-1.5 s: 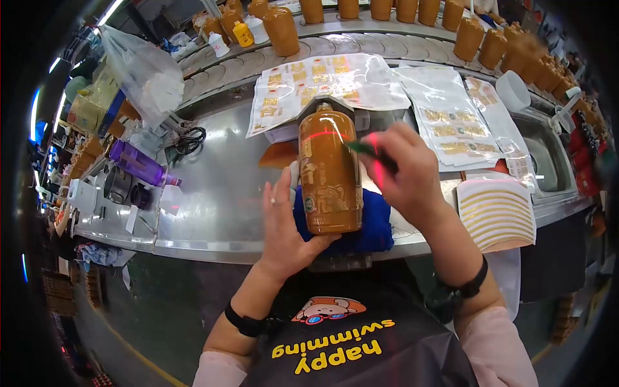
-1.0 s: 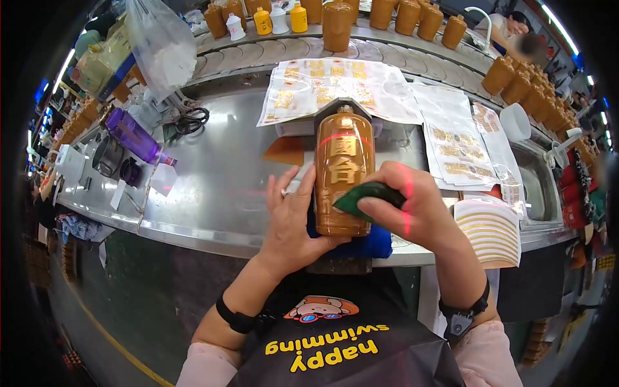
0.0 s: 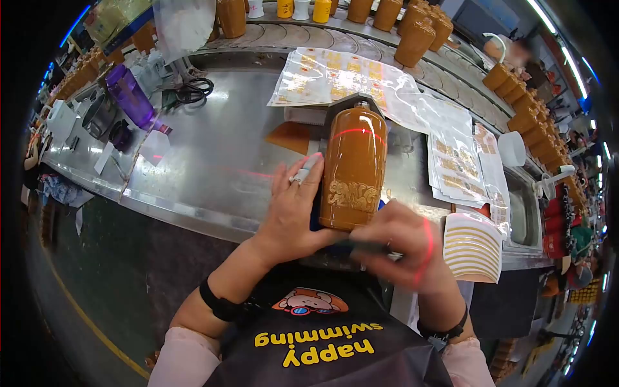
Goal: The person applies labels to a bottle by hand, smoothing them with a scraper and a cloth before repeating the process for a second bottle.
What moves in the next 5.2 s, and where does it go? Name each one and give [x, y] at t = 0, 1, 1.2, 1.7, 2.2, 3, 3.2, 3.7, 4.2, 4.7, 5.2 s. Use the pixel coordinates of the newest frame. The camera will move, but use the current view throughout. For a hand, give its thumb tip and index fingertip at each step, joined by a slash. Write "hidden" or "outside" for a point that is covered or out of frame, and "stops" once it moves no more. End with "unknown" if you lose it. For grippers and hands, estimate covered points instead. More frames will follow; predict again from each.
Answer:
brown ceramic bottle with gold decals: [354, 168] [354, 169] [353, 170] [350, 168] [362, 174] [361, 176] [366, 179] [361, 175] [354, 170] stops
dark green scraper: [356, 249] [387, 207] [368, 208] [339, 242] [453, 203] [482, 274] [475, 270] [448, 258] [402, 237] [409, 239] [406, 234]
thin gold decal strip: hidden hidden hidden hidden hidden [466, 274] [462, 272] [359, 242] [347, 227] [362, 228] [359, 228]
left hand: [344, 233]/[320, 160] [328, 239]/[325, 200] [344, 229]/[323, 172] [345, 229]/[317, 163] [350, 229]/[329, 170] [341, 224]/[324, 173] [341, 223]/[330, 173] [347, 245]/[351, 214] [315, 210]/[310, 201] [342, 217]/[321, 179] [342, 218]/[323, 176]
right hand: [357, 258]/[358, 237] [388, 192]/[389, 191] [368, 217]/[373, 199] [350, 233]/[337, 217] [454, 213]/[454, 194] [465, 278]/[469, 274] [472, 274]/[474, 273] [383, 258]/[390, 253] [379, 236]/[384, 233] [390, 233]/[392, 234] [377, 233]/[390, 234]

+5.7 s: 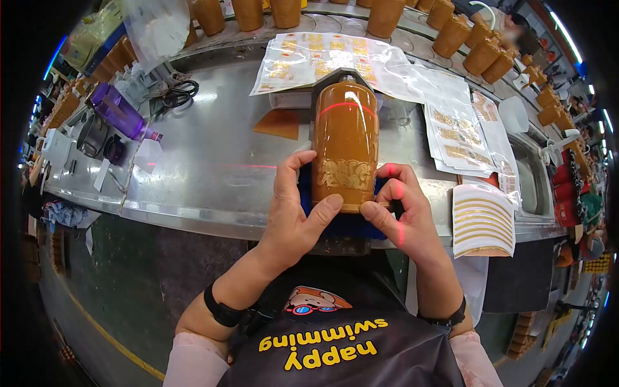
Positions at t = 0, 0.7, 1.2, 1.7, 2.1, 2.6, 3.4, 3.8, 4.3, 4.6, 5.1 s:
dark green scraper: [396, 207] [393, 206] [392, 207] [420, 207] [431, 208] [432, 210] [439, 213] [432, 212] [428, 211] [425, 210] [452, 215]
thin gold decal strip: [351, 208] [350, 208] [355, 207] [367, 208] [375, 210] [382, 209] [378, 211] stops
left hand: [338, 199]/[311, 154] [337, 199]/[308, 152] [334, 233]/[342, 233] [324, 230]/[332, 232] [326, 231]/[338, 235] [340, 226]/[364, 224] [329, 225]/[340, 230] [325, 230]/[337, 231] [333, 230]/[348, 231] [326, 230]/[340, 231] [320, 219]/[331, 225]
right hand: [362, 211]/[381, 208] [361, 212]/[379, 209] [360, 211]/[377, 207] [395, 223]/[401, 214] [407, 223]/[414, 217] [410, 219]/[417, 219] [419, 219]/[426, 224] [411, 219]/[417, 221] [408, 217]/[411, 221] [404, 216]/[408, 220] [426, 223]/[433, 225]

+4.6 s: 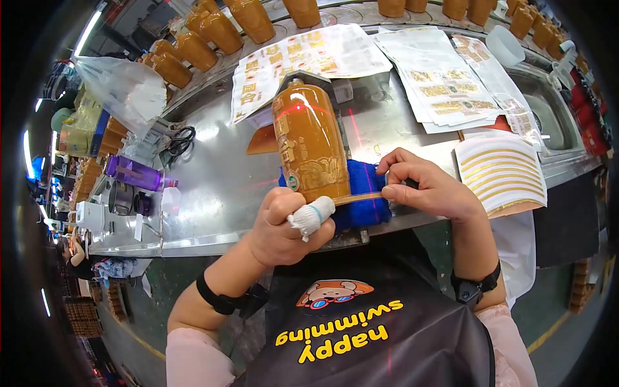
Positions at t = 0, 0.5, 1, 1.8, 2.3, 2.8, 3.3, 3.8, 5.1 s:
dark green scraper: [410, 184] [426, 185] [413, 181] [424, 178] [420, 182] [415, 180] [418, 179] [419, 180] [390, 187]
thin gold decal strip: [354, 198] [346, 202] [351, 198] [344, 203] [348, 198] [360, 194] [353, 198] [344, 199] [334, 202]
left hand: [316, 228]/[325, 227] [306, 220]/[310, 225] [313, 228]/[321, 230] [303, 207]/[287, 190] [311, 223]/[312, 220] [326, 228]/[336, 228] [322, 200]/[311, 190] [304, 203]/[294, 189] [308, 207]/[288, 187]
right hand: [385, 197]/[396, 198] [393, 203]/[409, 201] [387, 190]/[401, 193] [396, 198]/[410, 196] [392, 192]/[405, 191] [389, 188]/[401, 191] [393, 187]/[406, 190] [394, 186]/[403, 186] [366, 201]/[378, 196]

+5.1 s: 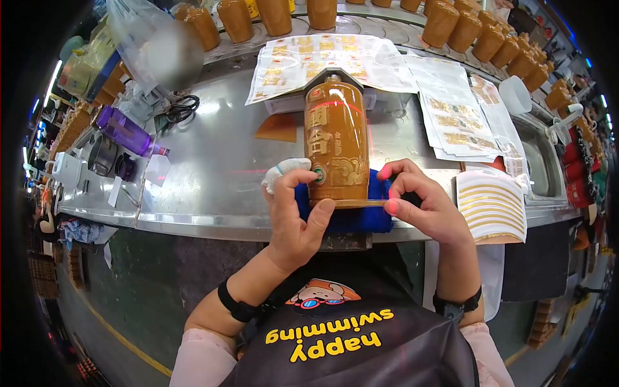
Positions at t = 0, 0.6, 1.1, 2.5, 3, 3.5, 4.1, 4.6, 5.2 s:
thin gold decal strip: [356, 203] [368, 202] [366, 203] [372, 202] [370, 203] [371, 202] [371, 202] [361, 203] [352, 204]
left hand: [329, 203]/[312, 179] [333, 227]/[348, 227] [350, 205]/[355, 182] [337, 221]/[349, 226] [336, 221]/[350, 224] [341, 218]/[360, 224] [340, 226]/[359, 226] [334, 224]/[348, 229] [342, 207]/[328, 158]
right hand: [387, 208]/[396, 206] [386, 203]/[394, 205] [388, 208]/[396, 207] [392, 207]/[402, 209] [387, 206]/[397, 207] [385, 205]/[393, 204] [380, 206]/[389, 203] [381, 206]/[382, 196] [412, 193]/[406, 161]

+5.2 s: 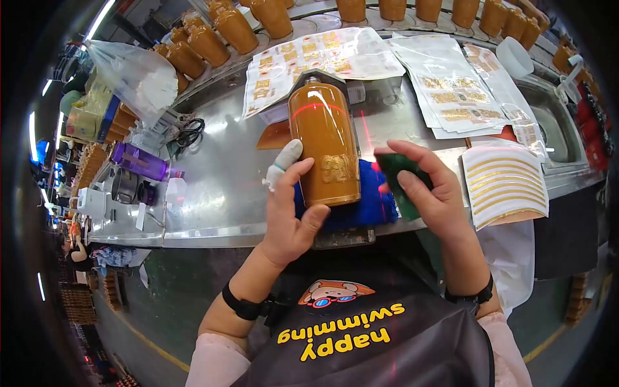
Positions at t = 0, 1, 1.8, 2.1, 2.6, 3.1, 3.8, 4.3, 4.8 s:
brown ceramic bottle with gold decals: [324, 144] [319, 144] [311, 147] [312, 147] [312, 146] [318, 144] [322, 143] stops
dark green scraper: [401, 182] [376, 211] [361, 197] [375, 196] [379, 191] [387, 191] [383, 213] [378, 212] [379, 181]
thin gold decal strip: [339, 200] [326, 202] [318, 204] [324, 202] [329, 201] [328, 202] [341, 200] [327, 202] [341, 200]
left hand: [329, 204]/[308, 160] [332, 213]/[330, 184] [325, 204]/[295, 158] [328, 206]/[293, 157] [314, 206]/[289, 155] [331, 210]/[294, 155] [332, 192]/[293, 140] [337, 207]/[314, 152] [325, 211]/[323, 203]
right hand: [400, 180]/[389, 149] [376, 200]/[360, 181] [333, 212]/[344, 208] [350, 202]/[358, 196] [355, 198]/[362, 192] [367, 199]/[369, 188] [380, 199]/[367, 180] [377, 201]/[361, 182] [389, 207]/[357, 190]

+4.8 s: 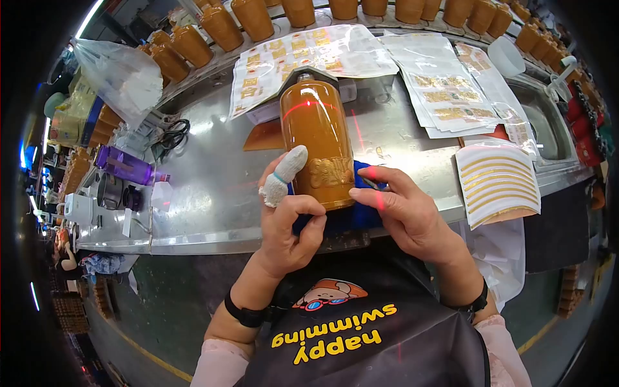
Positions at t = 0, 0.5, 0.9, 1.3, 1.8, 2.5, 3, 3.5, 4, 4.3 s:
dark green scraper: [376, 184] [372, 181] [384, 183] [378, 202] [376, 206] [375, 211] [376, 210] [378, 215] [358, 222] [349, 227]
thin gold decal strip: [337, 204] [324, 206] [328, 205] [330, 205] [323, 206] [329, 205] [333, 205] [329, 205] [321, 206] hidden
left hand: [320, 216]/[318, 208] [325, 212]/[287, 171] [303, 203]/[285, 147] [310, 204]/[285, 136] [311, 217]/[296, 166] [315, 210]/[300, 189] [322, 211]/[306, 205] [309, 219]/[305, 209] [308, 207]/[297, 195] [310, 206]/[297, 194]
right hand: [385, 209]/[354, 194] [379, 211]/[351, 185] [381, 192]/[371, 157] [374, 189]/[370, 167] [375, 192]/[367, 171] [373, 200]/[363, 181] [377, 201]/[367, 181] [376, 205]/[368, 188] [354, 208]/[353, 189] [346, 215]/[346, 193]

